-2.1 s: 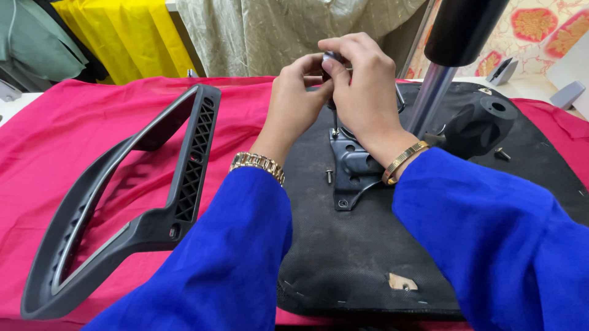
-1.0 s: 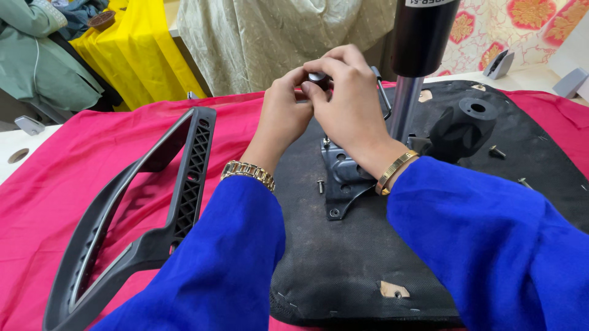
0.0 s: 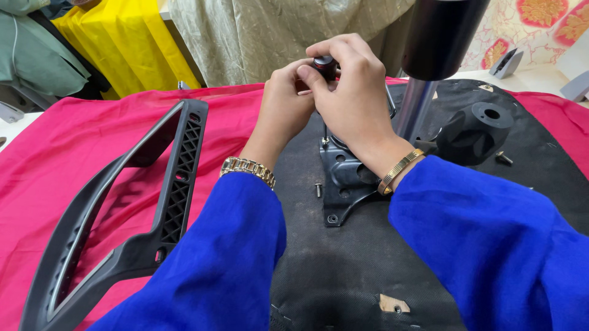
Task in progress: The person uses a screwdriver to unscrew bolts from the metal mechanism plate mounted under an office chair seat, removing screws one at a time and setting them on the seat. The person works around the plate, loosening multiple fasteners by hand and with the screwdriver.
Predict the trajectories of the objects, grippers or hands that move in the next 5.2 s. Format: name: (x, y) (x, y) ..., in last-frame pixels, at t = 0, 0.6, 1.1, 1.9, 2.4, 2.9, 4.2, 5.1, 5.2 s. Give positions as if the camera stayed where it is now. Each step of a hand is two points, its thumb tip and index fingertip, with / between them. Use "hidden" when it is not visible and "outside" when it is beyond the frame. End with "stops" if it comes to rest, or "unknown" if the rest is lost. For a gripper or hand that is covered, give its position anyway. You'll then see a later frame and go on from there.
red and black screwdriver: (324, 86) (323, 93) (316, 96) (310, 91) (318, 80) (313, 84) (305, 79) (307, 73) (310, 76)
short silver bolt: (325, 142) (322, 140) (319, 141) (309, 136) (304, 137) (304, 137) (302, 133) (298, 123) (300, 126)
left hand: (325, 82)/(325, 66) (329, 86)/(324, 68) (331, 79)/(313, 46) (326, 86)/(326, 71) (332, 84)/(326, 71) (328, 86)/(319, 74) (322, 83)/(320, 67) (309, 139)/(307, 118) (310, 146)/(309, 127)
right hand: (308, 69)/(313, 53) (305, 65)/(311, 53) (299, 67)/(302, 58) (302, 71)/(296, 51) (385, 47)/(447, 34) (395, 22)/(432, 4) (283, 70)/(308, 46) (304, 37)/(316, 28) (304, 40)/(322, 38)

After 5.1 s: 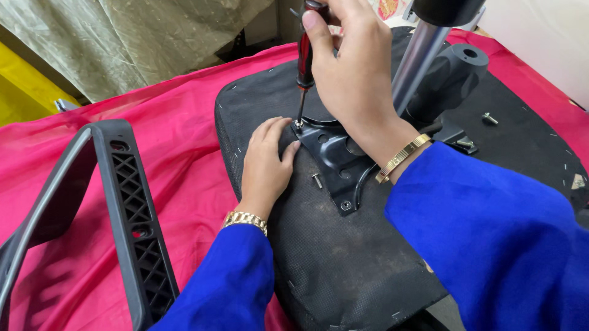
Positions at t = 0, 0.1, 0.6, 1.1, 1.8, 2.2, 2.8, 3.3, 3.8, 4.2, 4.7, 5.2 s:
red and black screwdriver: (306, 63) (305, 65) (298, 73) (291, 70) (298, 68) (303, 67) (301, 72) (286, 74) (293, 74) (292, 73) (292, 74) (297, 71)
short silver bolt: (299, 126) (299, 127) (296, 129) (294, 128) (295, 128) (293, 128) stops
left hand: (301, 137)/(289, 113) (301, 144)/(291, 123) (305, 144)/(295, 120) (306, 145)/(296, 121) (315, 143)/(294, 122) (316, 143)/(295, 123) (315, 141)/(296, 119) (315, 142)/(292, 118) (315, 142)/(294, 119) (317, 143)/(293, 115) (321, 144)/(295, 118) (322, 146)/(295, 115)
right hand: (296, 17)/(307, 1) (292, 20)/(310, 14) (285, 26)/(302, 21) (279, 19)/(292, 21) (292, 15)/(297, 18) (301, 14)/(305, 14) (294, 22)/(302, 13) (274, 26)/(285, 17) (284, 26)/(293, 12) (284, 31)/(288, 14) (284, 35)/(291, 16) (293, 26)/(303, 9)

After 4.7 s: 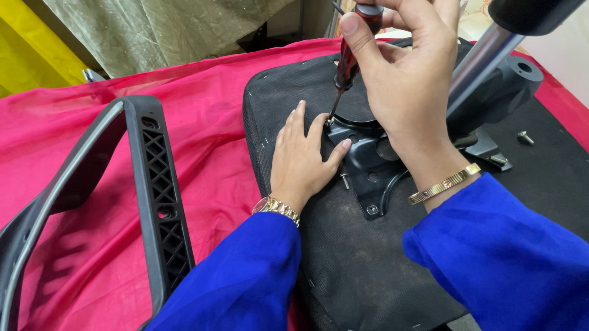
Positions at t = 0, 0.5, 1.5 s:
right hand: (350, 21)/(361, 2) (363, 13)/outside (361, 15)/outside

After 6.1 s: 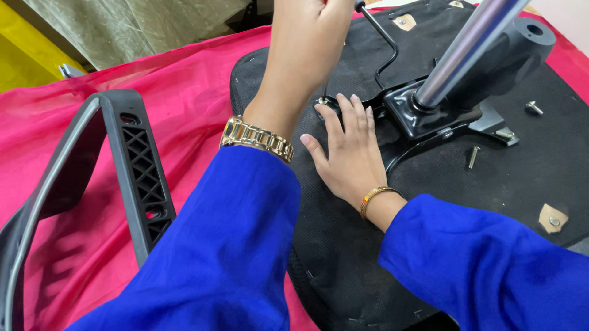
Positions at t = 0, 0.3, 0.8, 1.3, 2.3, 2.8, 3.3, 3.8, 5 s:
red and black screwdriver: (330, 51) (321, 48) (328, 20) (326, 37) (324, 30) (323, 22) (327, 38) (334, 39) (340, 48)
short silver bolt: (323, 102) (319, 101) (314, 101) (312, 109) (337, 114) (329, 111) (326, 114) (334, 113) (332, 111)
left hand: outside/(338, 6) outside/(336, 4) outside outside outside outside outside outside outside
right hand: (304, 138)/(322, 103) (302, 139)/(319, 105) (302, 142)/(315, 109) (307, 147)/(317, 115) (304, 42)/outside outside outside outside outside

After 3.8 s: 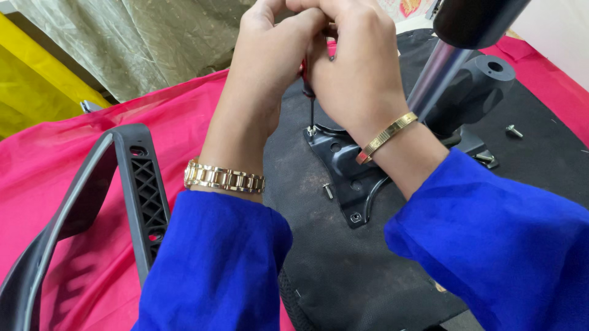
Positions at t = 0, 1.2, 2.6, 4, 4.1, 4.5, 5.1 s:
red and black screwdriver: (308, 72) (315, 78) (309, 83) (314, 82) (318, 76) (321, 68) (313, 67)
short silver bolt: (311, 132) (322, 142) (326, 151) (338, 149) (347, 144) (321, 126) (305, 112)
left hand: (319, 9)/(321, 5) (331, 20)/(333, 31) (323, 20)/(327, 37) (336, 25)/(322, 4) (297, 30)/(298, 8) (318, 148)/(305, 119) (319, 130)/(313, 118)
right hand: (309, 32)/(300, 9) (317, 35)/(306, 10) (304, 47)/(306, 13) (306, 20)/(303, 14) (308, 24)/(311, 7) (297, 28)/(306, 5) (297, 27)/(312, 17)

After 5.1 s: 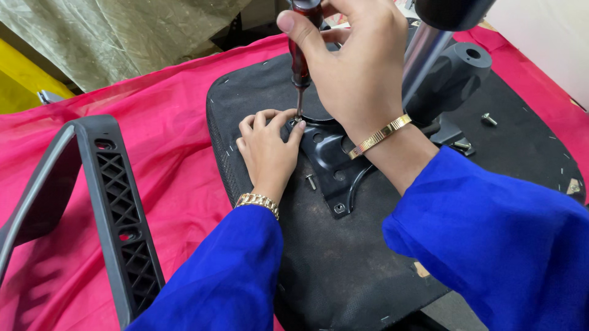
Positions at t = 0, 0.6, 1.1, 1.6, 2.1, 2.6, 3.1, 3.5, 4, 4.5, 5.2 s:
red and black screwdriver: (301, 63) (302, 57) (366, 80) (411, 138) (410, 221) (477, 196) (558, 169) outside outside outside outside
short silver bolt: (298, 120) (296, 118) (289, 126) (286, 160) (283, 203) outside outside outside outside outside hidden
left hand: (303, 126)/(297, 114) (302, 124)/(291, 116) (288, 117)/(286, 117) (285, 142)/(283, 140) (298, 175)/(291, 154) (464, 133)/(459, 130) outside outside outside (580, 236)/(572, 219) (577, 232)/(579, 218)
right hand: (284, 17)/(299, 6) (287, 15)/outside (374, 52)/(402, 17) (475, 85)/(506, 72) (463, 148)/(480, 128) (514, 147)/(492, 151) (582, 109)/(569, 124) outside outside outside outside

